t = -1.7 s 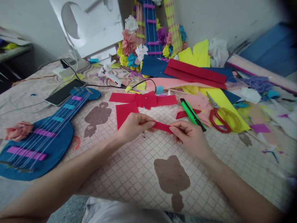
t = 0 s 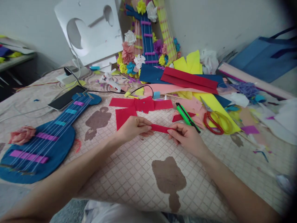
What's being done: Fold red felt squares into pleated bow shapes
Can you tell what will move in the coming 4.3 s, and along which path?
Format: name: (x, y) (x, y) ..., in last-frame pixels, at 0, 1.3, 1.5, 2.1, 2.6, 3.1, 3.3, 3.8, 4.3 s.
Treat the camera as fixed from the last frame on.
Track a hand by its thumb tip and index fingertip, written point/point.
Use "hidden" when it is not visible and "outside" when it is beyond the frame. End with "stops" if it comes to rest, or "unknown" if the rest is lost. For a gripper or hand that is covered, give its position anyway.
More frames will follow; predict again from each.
folded red felt piece: (160, 128) (183, 115) (182, 115) stops
green utility knife: (187, 118) (209, 106) (195, 111) (185, 120) stops
red felt square: (125, 116) (125, 116) (125, 116) (126, 118) (138, 120) (152, 129) (172, 126) (164, 130) (155, 137)
left hand: (152, 129)/(152, 127) (175, 114)/(176, 118) (175, 115)/(175, 119) (142, 132)/(146, 130) (137, 130)/(140, 130) (134, 125)/(137, 123) (128, 119)/(131, 114) (122, 115)/(127, 107) (143, 137)/(148, 136)
right hand: (168, 131)/(169, 134) (203, 116)/(211, 113) (193, 120)/(199, 117) (173, 134)/(173, 136) (167, 141)/(164, 136) (166, 140)/(163, 139) (179, 129)/(179, 126) (176, 131)/(176, 128) (168, 144)/(164, 144)

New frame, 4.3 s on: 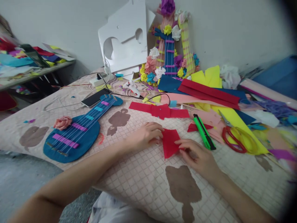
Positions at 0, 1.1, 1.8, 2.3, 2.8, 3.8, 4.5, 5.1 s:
left hand: (160, 140)/(164, 140) (159, 147)/(163, 150) (159, 149)/(160, 151) (163, 144)/(164, 145) (164, 147)/(162, 147) (164, 147)/(162, 146) stops
right hand: (184, 151)/(181, 151) (185, 152)/(177, 151) (181, 152)/(178, 152) (175, 148)/(176, 149) stops

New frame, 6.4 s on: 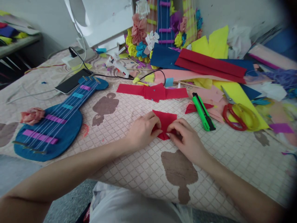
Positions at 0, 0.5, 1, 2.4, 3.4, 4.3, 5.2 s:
left hand: (159, 130)/(158, 129) (159, 137)/(158, 132) (159, 140)/(162, 133) (159, 132)/(157, 132) (159, 135)/(158, 133) (152, 128)/(153, 125) (161, 135)/(166, 135)
right hand: (171, 133)/(169, 133) (169, 137)/(168, 135) (171, 139)/(168, 132) (171, 134)/(171, 136) (169, 137)/(168, 136) (162, 139)/(168, 136) (180, 130)/(178, 128)

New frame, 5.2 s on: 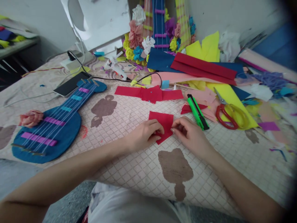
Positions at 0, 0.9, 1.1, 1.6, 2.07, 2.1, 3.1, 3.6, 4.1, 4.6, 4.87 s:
red felt square: (162, 126) (169, 121) (173, 121) (170, 121) (159, 127) (158, 127) (156, 127) stops
left hand: (158, 135)/(163, 135) (157, 121)/(156, 109) (158, 126)/(158, 114) (161, 128)/(163, 127) (152, 120)/(148, 124) (151, 120)/(148, 122) (147, 133)/(149, 136) (147, 130)/(148, 131) stops
right hand: (175, 129)/(173, 128) (179, 116)/(178, 110) (183, 117)/(182, 115) (191, 121)/(184, 116) (176, 128)/(165, 122) (176, 128)/(166, 122) (169, 136)/(167, 139) (163, 133)/(163, 134) (161, 132)/(161, 134) stops

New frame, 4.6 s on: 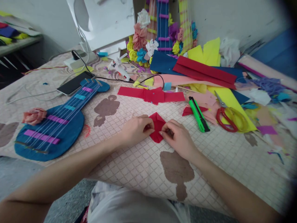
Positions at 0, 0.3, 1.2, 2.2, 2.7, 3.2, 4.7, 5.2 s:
right hand: (163, 132)/(164, 134) (164, 134)/(163, 134) (163, 131)/(164, 133) (162, 132)/(163, 132) (162, 133)/(161, 133) (159, 137)/(161, 129) (162, 132)/(162, 133) (163, 132)/(163, 133)

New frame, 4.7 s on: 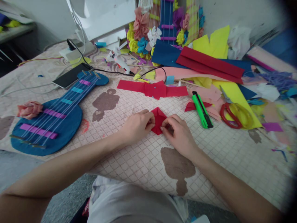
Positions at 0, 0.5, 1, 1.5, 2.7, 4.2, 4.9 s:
left hand: (150, 124)/(152, 125) (151, 125)/(153, 125) (152, 127)/(153, 125) (153, 131)/(153, 126) (154, 132)/(153, 126) (158, 139)/(153, 126) (157, 136)/(153, 125)
right hand: (164, 127)/(164, 129) (164, 127)/(164, 129) (163, 127)/(164, 128) (162, 130)/(163, 128) (163, 127)/(163, 128) (163, 127)/(163, 128) (169, 124)/(170, 122)

